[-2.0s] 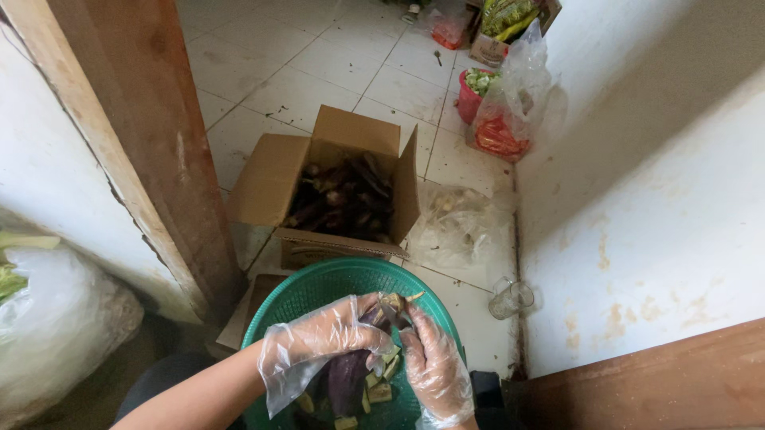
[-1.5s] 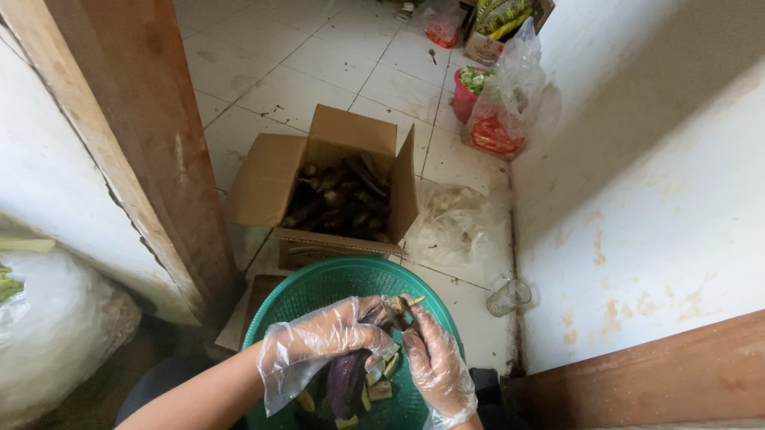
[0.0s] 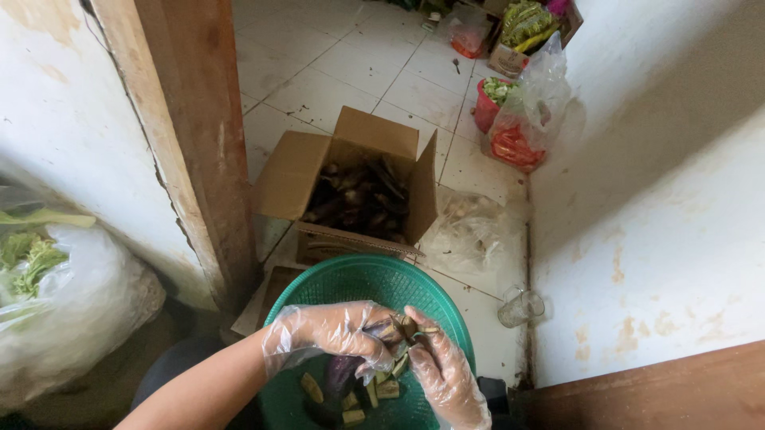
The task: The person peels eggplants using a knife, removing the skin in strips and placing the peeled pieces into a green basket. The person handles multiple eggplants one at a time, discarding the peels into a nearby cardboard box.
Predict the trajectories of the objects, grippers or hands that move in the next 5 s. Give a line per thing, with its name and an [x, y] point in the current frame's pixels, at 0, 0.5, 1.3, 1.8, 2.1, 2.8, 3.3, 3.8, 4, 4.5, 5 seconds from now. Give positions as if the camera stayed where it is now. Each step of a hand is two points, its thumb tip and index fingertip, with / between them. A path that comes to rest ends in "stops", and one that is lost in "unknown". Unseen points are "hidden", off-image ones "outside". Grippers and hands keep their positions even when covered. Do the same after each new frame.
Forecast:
small paring knife: [409, 337] [426, 338] [444, 353] [443, 350] [458, 336] [465, 327] outside outside outside outside outside
long purple eggplant: [347, 364] [380, 365] [394, 397] outside outside [395, 407] outside outside outside hidden outside
eggplant stem cap: [406, 326] [429, 330] [439, 333] [451, 351] [460, 345] [472, 340] hidden hidden hidden hidden hidden
left hand: [384, 362]/[376, 364] [411, 368]/[409, 345] [434, 357]/[447, 328] [443, 373]/[450, 389] [449, 376]/[444, 396] [418, 344]/[412, 336] [489, 394]/[476, 377] outside outside unknown
right hand: [410, 346]/[411, 311] [430, 346]/[422, 323] [452, 361]/[439, 322] [450, 362]/[438, 335] [468, 360]/[451, 342] [479, 359]/[462, 348] outside outside outside outside outside

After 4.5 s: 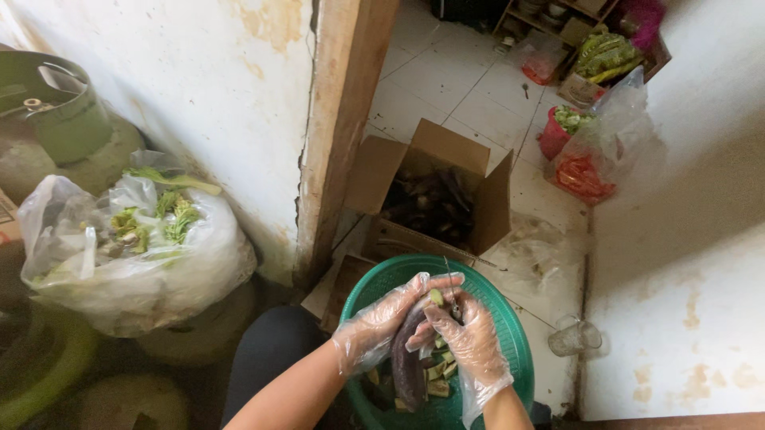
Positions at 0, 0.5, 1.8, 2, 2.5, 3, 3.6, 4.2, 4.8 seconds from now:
small paring knife: [452, 290] [493, 293] [513, 323] [549, 339] [525, 353] [496, 370] [493, 362] [494, 377] [500, 386]
long purple eggplant: [408, 348] [436, 343] [521, 376] [594, 403] [525, 387] [454, 277] [464, 266] [485, 285] [478, 291]
left hand: [421, 269]/[463, 281] [437, 267]/[465, 289] outside/[545, 415] outside [519, 300]/[532, 309] [415, 193]/[432, 183] [436, 192]/[442, 181] [462, 206]/[469, 199] [443, 202]/[465, 212]
right hand: [430, 311]/[431, 301] [466, 306]/[468, 312] [491, 414]/[497, 353] [529, 412]/[518, 368] [553, 372]/[531, 336] [511, 397]/[485, 346] [497, 382]/[480, 341] [497, 387]/[486, 361] [502, 399]/[481, 352]

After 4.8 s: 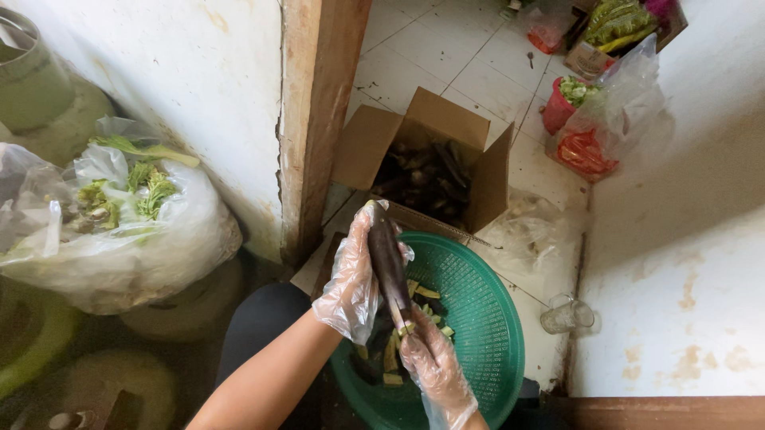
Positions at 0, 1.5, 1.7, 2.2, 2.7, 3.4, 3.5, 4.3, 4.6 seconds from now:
small paring knife: [409, 331] hidden hidden hidden hidden hidden hidden [448, 311] [448, 314]
long purple eggplant: [388, 266] [399, 294] [400, 302] [402, 307] [412, 320] [415, 340] [408, 343] [414, 323] [408, 326]
left hand: [364, 207]/[386, 211] [386, 228]/[412, 233] [394, 231]/[420, 251] [391, 217]/[401, 231] [403, 231]/[411, 248] [421, 247]/[431, 275] [422, 251]/[430, 280] [420, 252]/[453, 252] [425, 260]/[455, 264]
right hand: [406, 338]/[402, 309] [407, 327]/[413, 291] [409, 325]/[419, 290] [415, 332]/[417, 296] [416, 336]/[425, 302] [423, 333]/[430, 297] [425, 331]/[429, 299] [441, 319]/[453, 282] [444, 324]/[454, 287]

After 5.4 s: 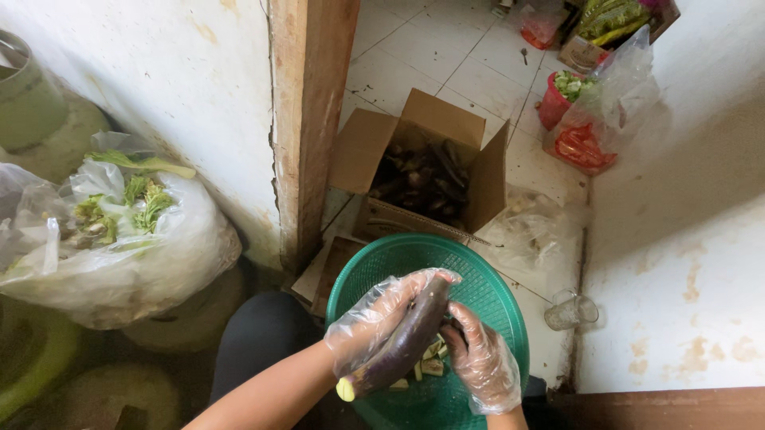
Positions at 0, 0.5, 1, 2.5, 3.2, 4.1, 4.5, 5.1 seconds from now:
small paring knife: [451, 320] [454, 322] [455, 317] [462, 310] [506, 294] [438, 289] [419, 299] [426, 305]
long purple eggplant: [404, 340] [409, 345] [410, 345] [404, 332] [414, 338] [389, 239] [377, 240] [385, 241]
left hand: [431, 276]/[458, 284] [430, 283]/[457, 291] [426, 283]/[456, 285] [420, 341]/[438, 307] [433, 336]/[426, 335] [331, 209]/[365, 200] [311, 217]/[345, 200] [310, 211]/[353, 207]
right hand: [445, 329]/[454, 301] [452, 327]/[459, 292] [454, 329]/[465, 291] [467, 320]/[474, 278] [512, 316]/[529, 288] [444, 312]/[428, 300] [424, 319]/[409, 303] [427, 318]/[417, 299]

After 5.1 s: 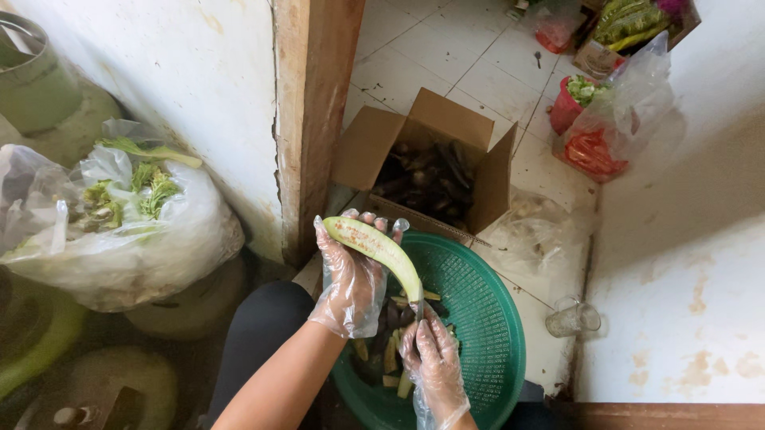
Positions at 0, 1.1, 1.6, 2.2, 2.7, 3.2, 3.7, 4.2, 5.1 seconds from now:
small paring knife: [420, 312] [416, 321] [407, 329] [405, 332] [403, 331] hidden hidden hidden hidden
long purple eggplant: [382, 250] [385, 264] [392, 278] [394, 287] [399, 299] [409, 322] [412, 335] [414, 346] [450, 342]
left hand: [314, 219]/[354, 216] [318, 221]/[356, 229] [334, 233]/[369, 242] [341, 238]/[376, 248] [353, 239]/[389, 253] [385, 251]/[408, 261] [402, 259]/[413, 270] [408, 272]/[423, 279] [451, 318]/[460, 301]
right hand: [420, 324]/[412, 305] [411, 341]/[413, 313] [411, 346]/[416, 326] [411, 351]/[418, 319] [411, 350]/[421, 317] [417, 342]/[423, 305] [424, 345]/[428, 313] [430, 342]/[432, 311] [472, 333]/[486, 300]

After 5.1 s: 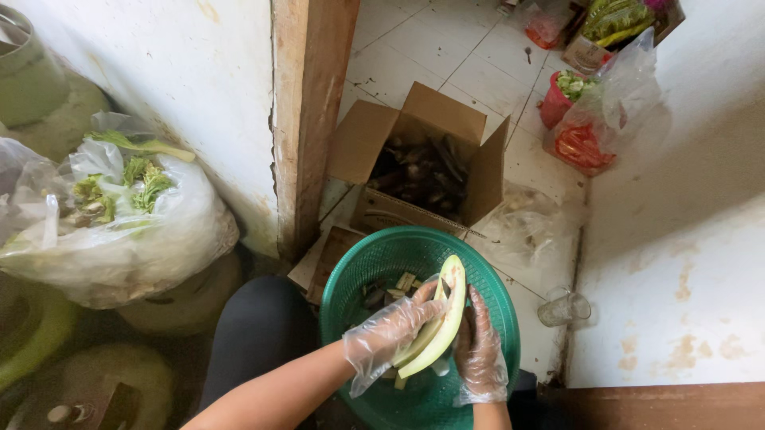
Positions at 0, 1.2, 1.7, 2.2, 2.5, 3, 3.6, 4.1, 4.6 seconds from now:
small paring knife: hidden [452, 319] [449, 314] [507, 294] [467, 297] [450, 295] [444, 315] stops
long purple eggplant: [440, 322] [427, 336] [420, 328] [404, 336] [401, 316] [402, 284] [410, 319] [414, 326] [421, 318]
left hand: [440, 300]/[449, 285] [453, 338]/[451, 285] [443, 334]/[449, 306] [425, 347]/[430, 329] [417, 300]/[418, 295] [412, 269]/[413, 252] [425, 330]/[427, 322] [411, 326]/[427, 325] [405, 326]/[425, 316]
right hand: [461, 316]/[473, 284] [452, 328]/[460, 294] [449, 327]/[459, 292] [502, 313]/[518, 288] [471, 319]/[483, 295] [456, 318]/[460, 296] [438, 327]/[437, 301] [451, 331]/[444, 305] [452, 335]/[444, 308]

